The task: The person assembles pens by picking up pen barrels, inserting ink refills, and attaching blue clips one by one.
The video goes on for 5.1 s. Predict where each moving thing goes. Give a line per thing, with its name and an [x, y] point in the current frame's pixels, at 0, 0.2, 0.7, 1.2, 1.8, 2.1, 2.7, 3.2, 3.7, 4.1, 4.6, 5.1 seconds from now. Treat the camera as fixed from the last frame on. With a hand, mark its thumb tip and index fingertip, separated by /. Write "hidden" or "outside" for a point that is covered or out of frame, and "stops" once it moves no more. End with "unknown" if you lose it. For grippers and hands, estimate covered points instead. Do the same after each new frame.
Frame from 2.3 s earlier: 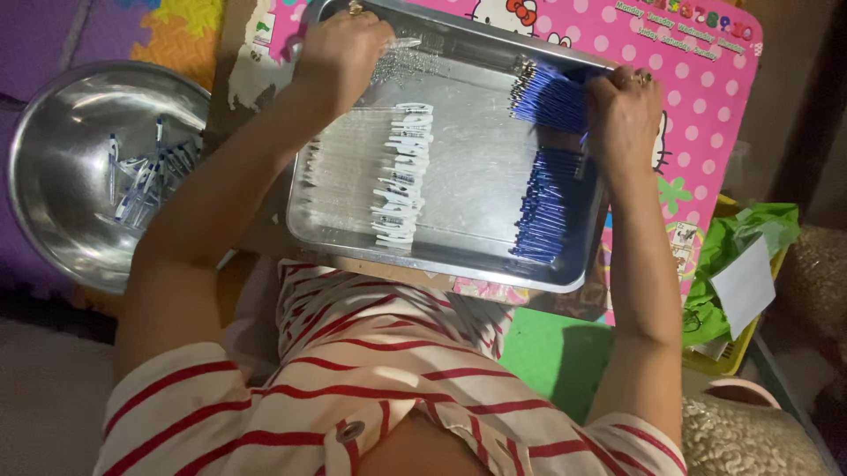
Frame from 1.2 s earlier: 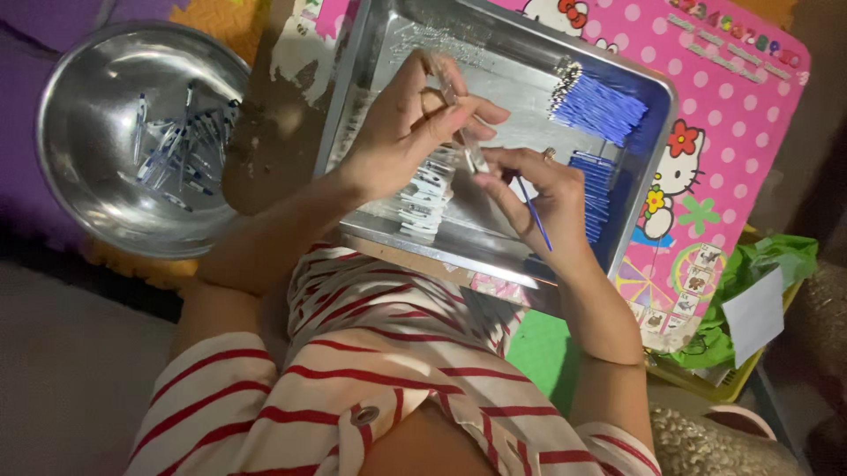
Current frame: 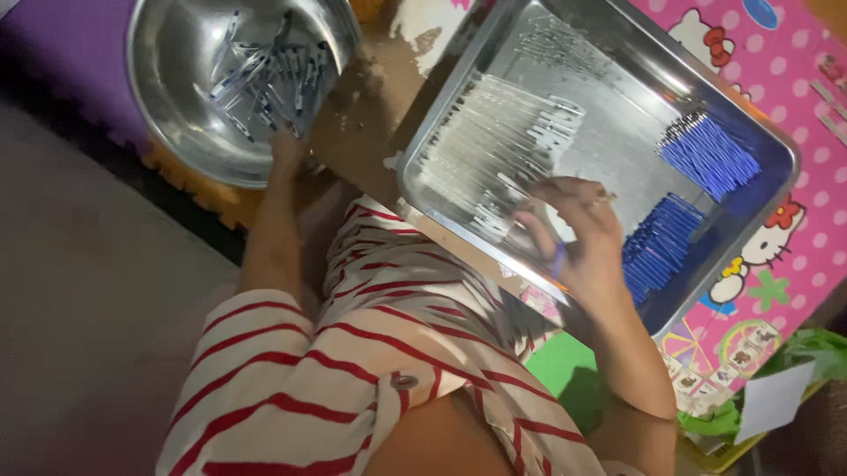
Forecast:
thin blue ink refill: [557, 259] [597, 274] [648, 285] [718, 317] [846, 420] [823, 345] [839, 347] [799, 379] [759, 388] [745, 398] [728, 426] [817, 364]
clear pen barrel with white clip: hidden hidden hidden hidden [584, 177] [618, 230] [635, 245] [640, 274] [658, 281] [652, 280] [628, 265] [636, 304]
blue pen plunger: hidden hidden hidden hidden [626, 98] [706, 200] [704, 215] [719, 244] [734, 250] [719, 248] [698, 235] [738, 306]
thin blue ink refill: hidden hidden hidden hidden [574, 198] [596, 238] [625, 251] [633, 277] hidden hidden hidden hidden
left hand: [313, 128]/[288, 121] [315, 120]/[282, 112] [321, 132]/[325, 128] [283, 111]/[273, 94] [556, 243]/[579, 215] [562, 254]/[597, 231] [635, 266]/[642, 259] [631, 291]/[664, 275] [648, 300]/[688, 270] [652, 298]/[685, 265] [620, 271]/[650, 255] [634, 316]/[643, 324]
right hand: [514, 210]/[525, 194] [551, 227]/[556, 211] [627, 245]/[625, 227] [692, 276]/[730, 242] [748, 354]/[748, 344] [756, 313]/[700, 300] [741, 297]/[709, 279] [723, 310]/[743, 318] [701, 308]/[714, 325] [689, 307]/[702, 325] [673, 317]/[671, 305] [779, 321]/[756, 306]

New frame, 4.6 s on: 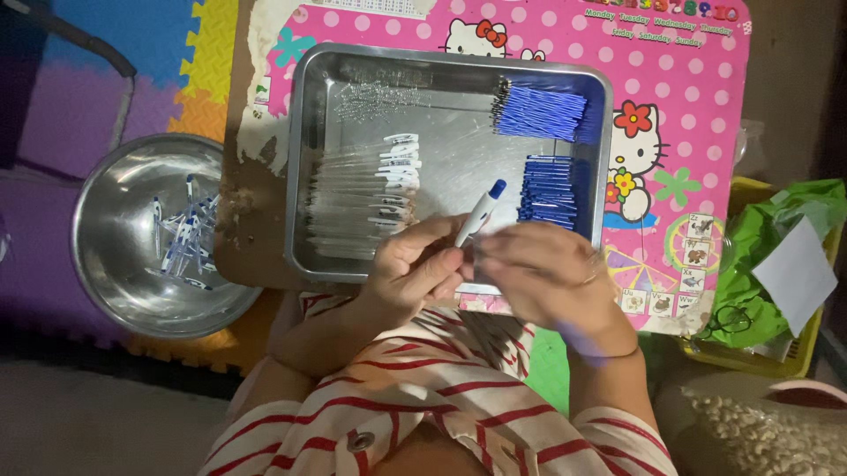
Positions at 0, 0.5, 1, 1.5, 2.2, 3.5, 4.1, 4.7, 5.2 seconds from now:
thin blue ink refill: [577, 338] [597, 248] [630, 243] [545, 271] [566, 220] [534, 247] [511, 277] [570, 135] [559, 133]
clear pen barrel with white clip: [462, 241] [481, 270] [482, 272] [413, 224] [421, 215] [391, 175] [433, 253] [370, 73] [368, 70]
blue pen plunger: [498, 189] [539, 231] [553, 225] [468, 226] hidden hidden hidden hidden hidden
thin blue ink refill: hidden hidden [480, 274] [451, 257] [414, 237] [467, 222] [453, 238] hidden hidden
left hand: [456, 249]/[477, 224] [483, 281]/[501, 283] [479, 280]/[513, 260] [454, 230]/[451, 221] [417, 207]/[435, 181] [387, 178]/[398, 174] [415, 240]/[439, 232] [339, 72]/[354, 76] [378, 86]/[363, 64]
right hand: [491, 268]/[484, 259] [540, 231]/[540, 226] [579, 208]/[564, 198] [483, 234]/[481, 224] [564, 189]/[564, 190] [490, 229]/[487, 219] [473, 240]/[468, 235] [571, 85]/[565, 87] [558, 98]/[565, 90]

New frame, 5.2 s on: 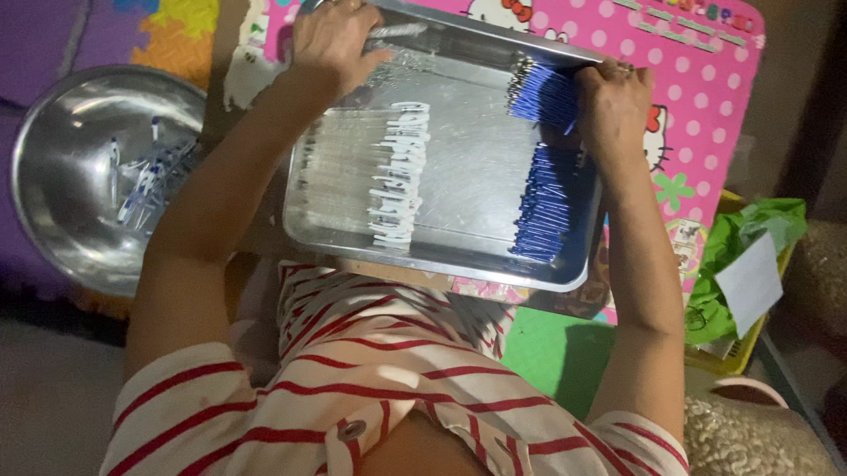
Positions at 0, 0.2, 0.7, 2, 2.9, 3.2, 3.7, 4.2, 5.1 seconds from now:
thin blue ink refill: [576, 132] [572, 131] [471, 197] [470, 188] [519, 178] [536, 177] [697, 253] [662, 268] [569, 309]
clear pen barrel with white clip: [380, 33] [391, 17] [392, 133] [370, 141] hidden hidden hidden hidden hidden
clear pen barrel with white clip: hidden hidden hidden hidden hidden [237, 250] [178, 180] [439, 240] [473, 253]
blue pen plunger: hidden hidden hidden hidden hidden hidden hidden [473, 165] [507, 196]
thin blue ink refill: hidden hidden hidden hidden hidden hidden hidden [432, 253] [468, 262]
left hand: [392, 53]/[378, 25] [385, 30]/[400, 29] [328, 101]/[321, 44] [226, 185]/[216, 192] [236, 205]/[235, 204] [235, 212]/[236, 200] [122, 126]/[90, 99] [442, 212]/[486, 160] [469, 222]/[508, 179]
right hand: [576, 94]/[584, 87] [573, 81]/[571, 78] [427, 164]/[425, 149] [429, 156]/[427, 141] [479, 139]/[475, 130] [495, 136]/[491, 123] [644, 224]/[622, 197] [558, 268]/[573, 256] [494, 263]/[505, 273]

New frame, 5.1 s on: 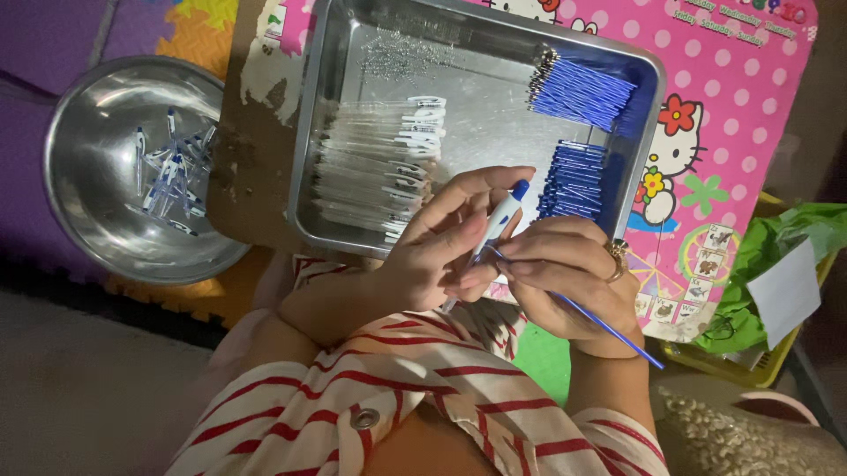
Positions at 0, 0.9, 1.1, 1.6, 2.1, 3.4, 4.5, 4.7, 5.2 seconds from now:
thin blue ink refill: [582, 311] [558, 333] [534, 361] [591, 249] [615, 242] [612, 233] [518, 245] [519, 243] [508, 234]
clear pen barrel with white clip: [482, 249] [483, 230] [481, 219] [504, 247] [492, 261] [436, 247] [419, 193] [406, 183] [328, 128]
blue pen plunger: [520, 189] [502, 186] [497, 179] [534, 221] [553, 214] hidden hidden hidden hidden
thin blue ink refill: [476, 258] hidden hidden hidden [485, 267] [419, 269] [436, 204] [440, 206] [447, 209]
left hand: [479, 216]/[522, 171] [471, 215]/[511, 185] [469, 210]/[506, 181] [497, 241]/[514, 218] [510, 273]/[526, 247] [431, 254]/[463, 243] [458, 208]/[477, 202] [442, 191]/[467, 186] [355, 132]/[386, 132]
right hand: [504, 260]/[515, 270] [489, 270]/[491, 259] [490, 278]/[486, 263] [527, 227]/[534, 215] [544, 212]/[552, 213] [617, 183]/[609, 182] [486, 237]/[476, 223] [484, 230]/[480, 219] [491, 228]/[490, 222]

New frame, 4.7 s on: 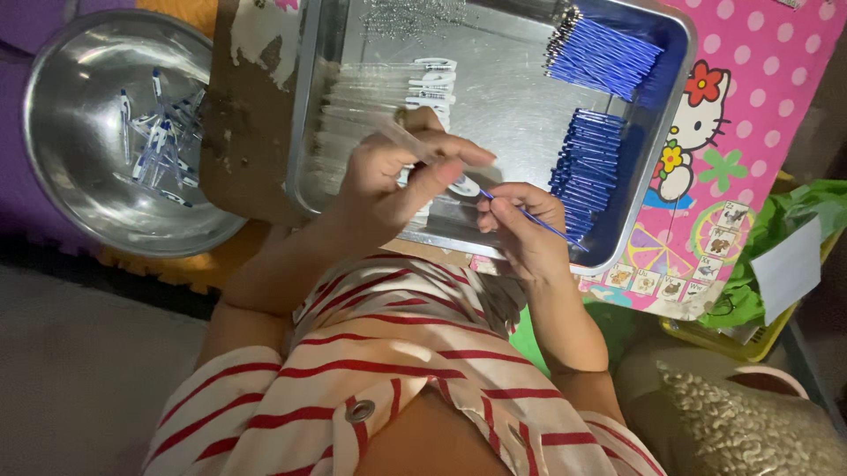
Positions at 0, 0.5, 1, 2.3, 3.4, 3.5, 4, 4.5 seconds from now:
thin blue ink refill: [532, 218] [523, 209] [538, 247] [532, 191] [448, 205] [438, 203] [567, 140] [554, 129]
clear pen barrel with white clip: [423, 153] [337, 89] [404, 185] [415, 62] [388, 160] [376, 164] hidden hidden
left hand: [465, 163]/[491, 157] [368, 94]/[403, 94] [430, 182]/[447, 167] [400, 35]/[400, 34] [212, 176]/[203, 170] [215, 173]/[206, 167] [218, 160]/[186, 134] [207, 109]/[189, 99]
right hand: [496, 204]/[492, 193] [504, 202]/[503, 196] [500, 192]/[495, 190] [474, 137]/[477, 103] [411, 173]/[413, 157] [410, 177]/[413, 160] [578, 118]/[521, 118] [551, 98]/[507, 118]

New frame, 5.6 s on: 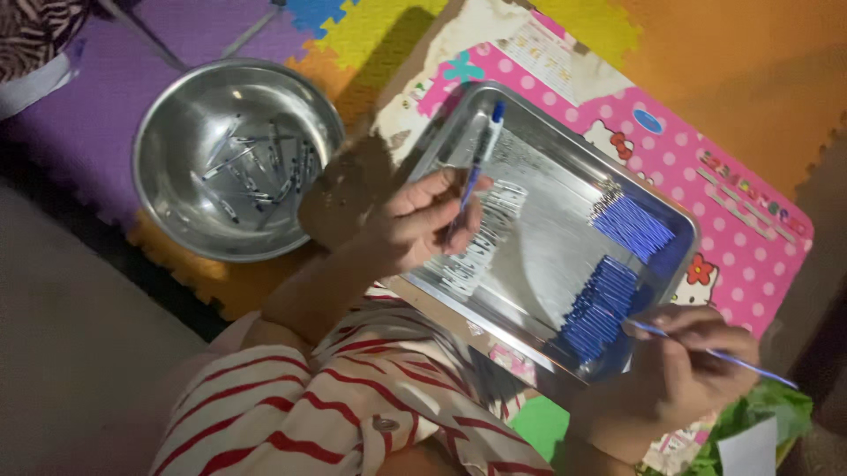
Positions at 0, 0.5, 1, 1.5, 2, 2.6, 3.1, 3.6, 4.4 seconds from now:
thin blue ink refill: [715, 353] [684, 364] [666, 363] [654, 369] [644, 365] [650, 383] [684, 386] [693, 333] [715, 343]
clear pen barrel with white clip: [474, 178] [543, 250] [568, 288] [571, 294] [562, 291] [556, 292] [554, 286] [562, 323] [542, 279]
blue pen plunger: [498, 114] [582, 204] [625, 253] [626, 267] [608, 263] [592, 265] [593, 255] [629, 304] [636, 294]
left hand: [456, 210]/[486, 189] [527, 259]/[550, 241] [555, 282]/[592, 265] [558, 289]/[591, 272] [548, 293]/[578, 279] [541, 294]/[565, 274] [541, 285]/[567, 271] [554, 319]/[578, 313] [537, 293]/[565, 282]
right hand: [660, 339]/[684, 337] [618, 332]/[645, 346] [595, 319]/[627, 335] [589, 320]/[607, 332] [594, 313]/[604, 320] [593, 318]/[601, 320] [626, 332]/[616, 320] [657, 293]/[642, 294] [672, 301]/[672, 294]

